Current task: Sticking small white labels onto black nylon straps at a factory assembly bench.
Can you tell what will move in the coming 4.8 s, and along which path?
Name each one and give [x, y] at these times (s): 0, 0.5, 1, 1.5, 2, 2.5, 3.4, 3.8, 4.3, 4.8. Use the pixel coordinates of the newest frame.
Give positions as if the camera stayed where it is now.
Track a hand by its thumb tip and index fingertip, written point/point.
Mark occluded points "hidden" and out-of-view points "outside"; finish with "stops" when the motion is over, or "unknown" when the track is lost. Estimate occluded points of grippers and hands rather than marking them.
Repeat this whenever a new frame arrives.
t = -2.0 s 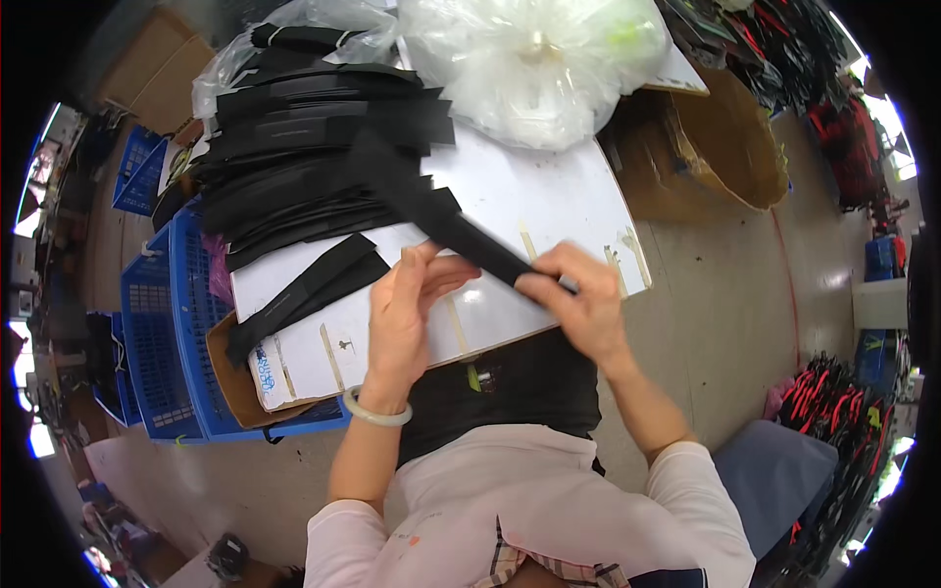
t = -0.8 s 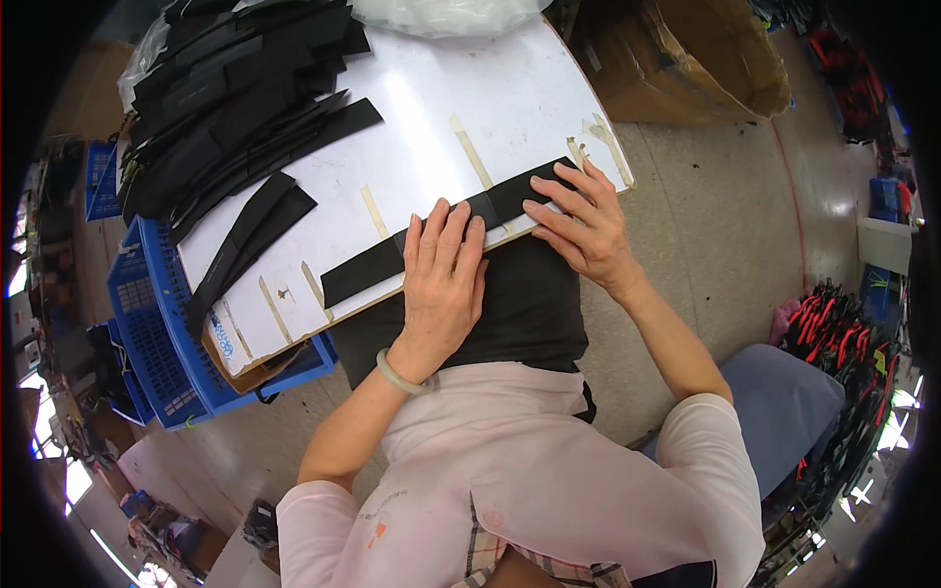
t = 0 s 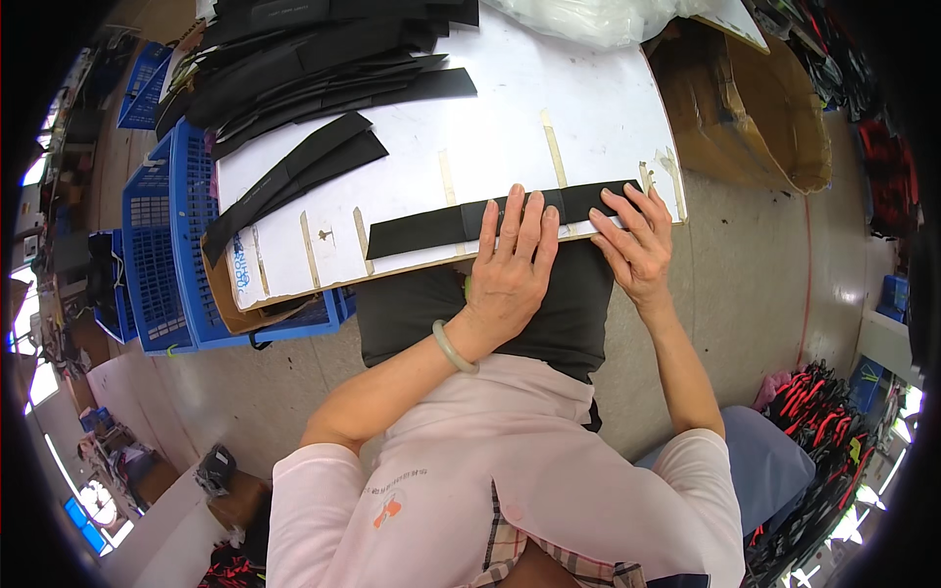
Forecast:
black nylon strap: [509, 215] [510, 216] [508, 216] [514, 219] [520, 219] [495, 244] [282, 187] stops
black nylon strap: hidden hidden hidden hidden hidden hidden [337, 15] [375, 53] [419, 90] [404, 116]
left hand: [540, 252]/[550, 213] [531, 257]/[551, 215] [536, 255]/[551, 213] [559, 258]/[568, 215] [535, 254]/[561, 216] [519, 252]/[547, 231] [292, 152]/[277, 118] [334, 57]/[356, 58] [410, 77]/[427, 84] [402, 87]/[443, 86]
right hand: [595, 238]/[594, 217] [596, 238]/[595, 217] [599, 235]/[601, 215] [417, 240]/[407, 213] [635, 200]/[650, 178] [650, 192]/[654, 176] [363, 15]/[369, 0] [465, 103]/[481, 86] [485, 154]/[499, 142] [482, 168]/[491, 167]

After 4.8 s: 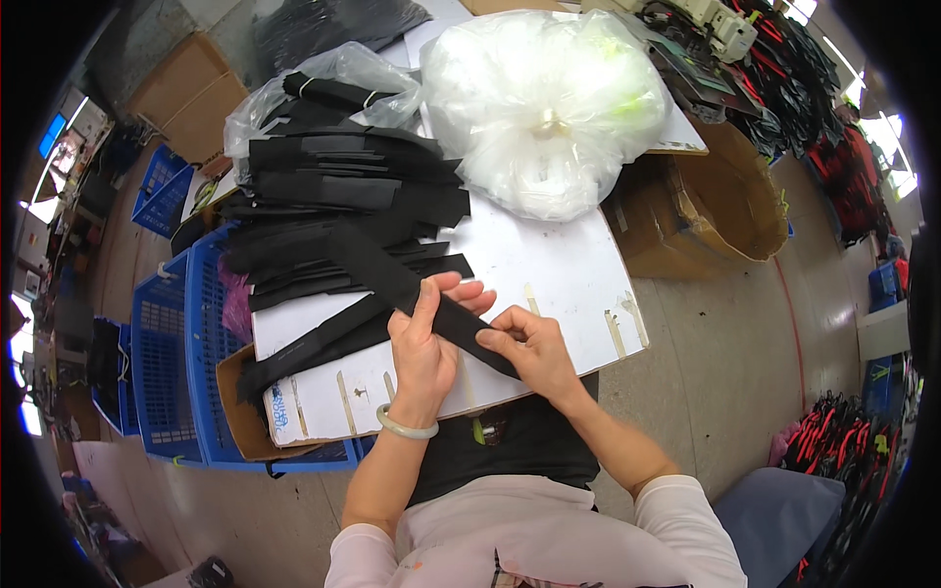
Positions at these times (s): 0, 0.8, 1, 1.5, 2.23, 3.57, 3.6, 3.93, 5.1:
black nylon strap: [423, 301] [452, 265] [464, 265] [421, 291] [416, 268] [429, 321] [425, 318] [415, 316] [421, 322]
small translucent white plastic strip: hidden hidden hidden hidden [452, 255] [469, 309] [482, 316] [491, 357] [462, 353]
left hand: [423, 282]/[452, 277] [423, 231]/[452, 243] [452, 237]/[473, 248] [411, 247]/[427, 279] [454, 259]/[463, 243] [460, 293]/[474, 295] [457, 291]/[473, 295] [390, 258]/[414, 289] [395, 272]/[429, 307]
right hand: [484, 339]/[491, 337] [489, 311]/[505, 282] [496, 311]/[512, 288] [553, 165]/[552, 164] [487, 293]/[491, 282] [480, 322]/[488, 317] [480, 323]/[487, 317] [492, 364]/[507, 360] [470, 364]/[473, 350]

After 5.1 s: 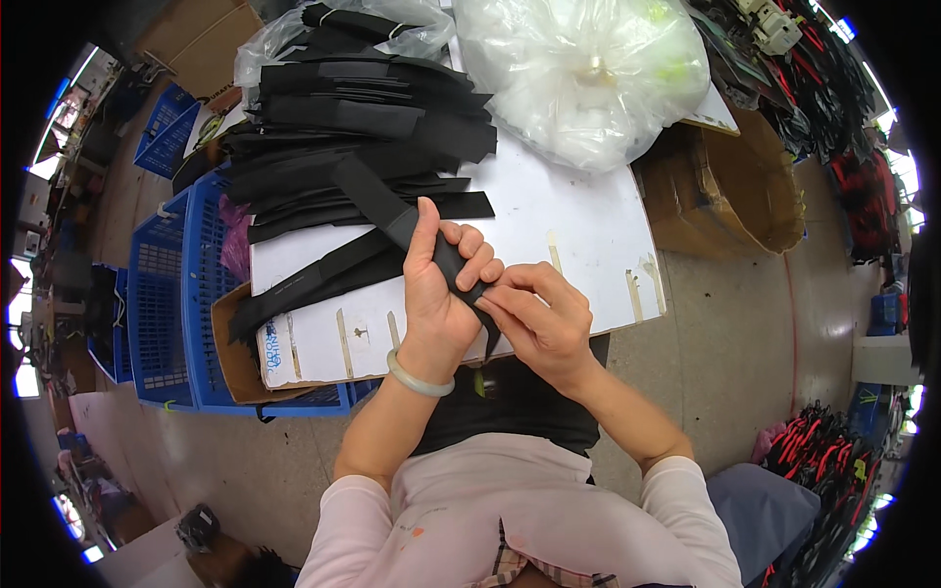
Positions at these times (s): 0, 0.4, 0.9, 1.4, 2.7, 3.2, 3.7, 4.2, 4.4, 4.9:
black nylon strap: [437, 257] [428, 249] [478, 286] [503, 284] [474, 235] [512, 310] stops
left hand: [413, 201]/[448, 242] [397, 195]/[431, 236] [522, 305]/[494, 291] [566, 297]/[515, 307] [432, 224]/[484, 233] [516, 354]/[530, 309] [530, 353]/[551, 310] [537, 351]/[554, 314] stops
right hand: [487, 308]/[493, 293] [468, 340]/[471, 291] [506, 338]/[509, 330] [507, 351]/[519, 342] [548, 280]/[559, 270] [576, 340]/[573, 310] stops

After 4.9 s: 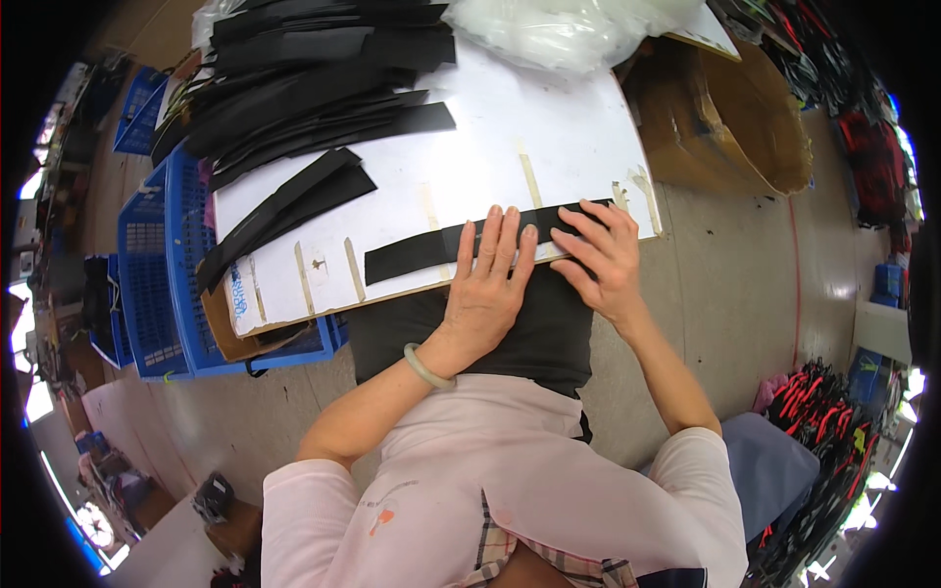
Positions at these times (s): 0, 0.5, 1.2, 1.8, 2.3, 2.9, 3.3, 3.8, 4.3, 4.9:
black nylon strap: [494, 235] [489, 239] [485, 235] [298, 220] [240, 233] [277, 194] stops
black nylon strap: hidden hidden hidden hidden [293, 113] [350, 149] [408, 135] [451, 117] [420, 114] [435, 129]
left hand: [514, 274]/[528, 229] [532, 276]/[541, 230] [534, 274]/[540, 229] [335, 229]/[347, 194] [294, 201]/[281, 175] [322, 120]/[339, 121] [420, 102]/[453, 110] [407, 69]/[445, 80] [410, 54]/[423, 98] [434, 70]/[441, 111]
right hand: [558, 257]/[557, 229] [400, 266]/[402, 254] [392, 258]/[399, 246] [346, 103]/[344, 83] [303, 107]/[293, 98] [414, 197]/[438, 196] [470, 187]/[481, 195] [481, 164]/[508, 135] [557, 25]/[560, 21] [523, 33]/[528, 36]

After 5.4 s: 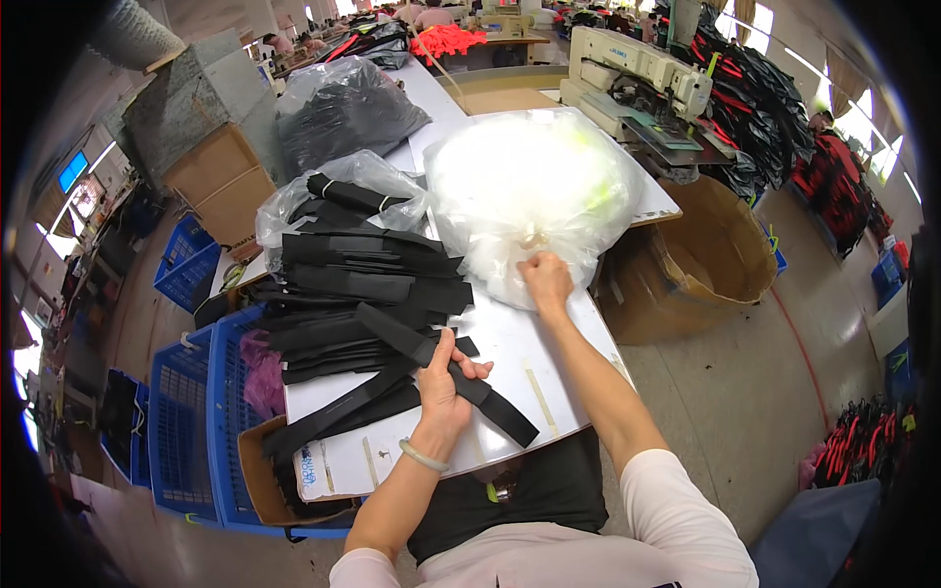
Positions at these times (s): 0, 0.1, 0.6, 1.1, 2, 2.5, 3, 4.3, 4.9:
black nylon strap: [451, 370] [437, 374] [507, 306] [482, 306] [420, 375] [428, 382] [423, 379] [458, 405] [464, 378]
small translucent white plastic strip: hidden hidden [538, 276] [519, 294] [495, 402] [485, 407] [463, 399] hidden hidden
left hand: [443, 328]/[454, 356] [425, 332]/[436, 361] [528, 290]/[529, 284] [518, 295]/[511, 282] [382, 326]/[406, 350] [396, 341]/[421, 363] [387, 338]/[412, 358] [506, 403]/[484, 411] [471, 412]/[472, 398]
right hand: [521, 268]/[530, 269] [543, 266]/[549, 269] [533, 263]/[535, 275] [534, 292]/[538, 284] [498, 406]/[498, 393] [474, 409]/[486, 399] [479, 408]/[482, 397] [484, 434]/[496, 430] [524, 390]/[526, 384]

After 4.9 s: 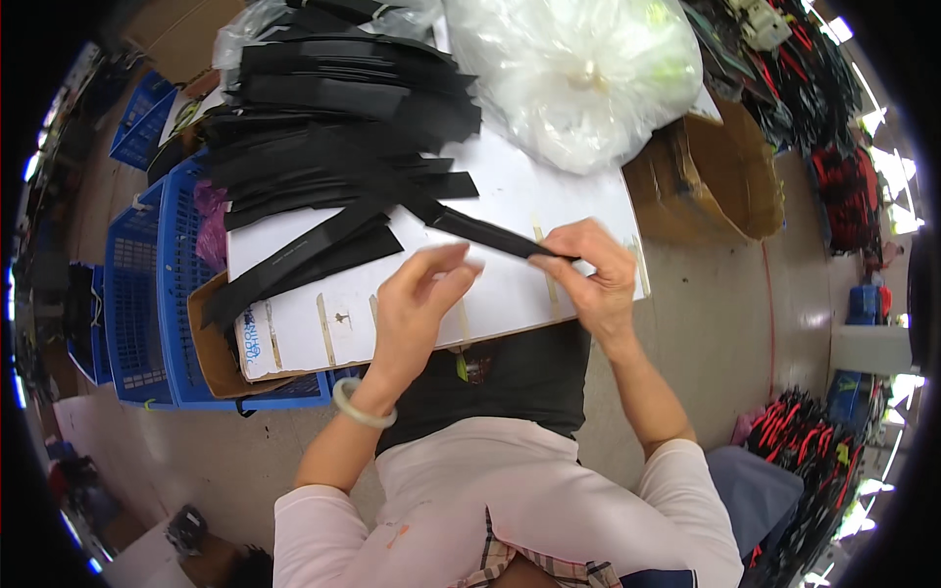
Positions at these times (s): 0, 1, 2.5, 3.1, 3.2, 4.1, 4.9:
black nylon strap: [463, 226] [503, 301] [499, 300] [506, 303] [509, 303] [507, 299] [311, 244]
left hand: [466, 274]/[468, 254] [513, 333]/[534, 300] [515, 334]/[535, 294] [525, 332]/[535, 297] [530, 333]/[544, 298] [529, 331]/[536, 298] [328, 284]/[326, 273]
right hand: [539, 257]/[544, 250] [570, 322]/[570, 298] [620, 290]/[624, 264] [612, 285]/[612, 268] [619, 289]/[619, 273] [606, 276]/[622, 271] [617, 229]/[620, 233]

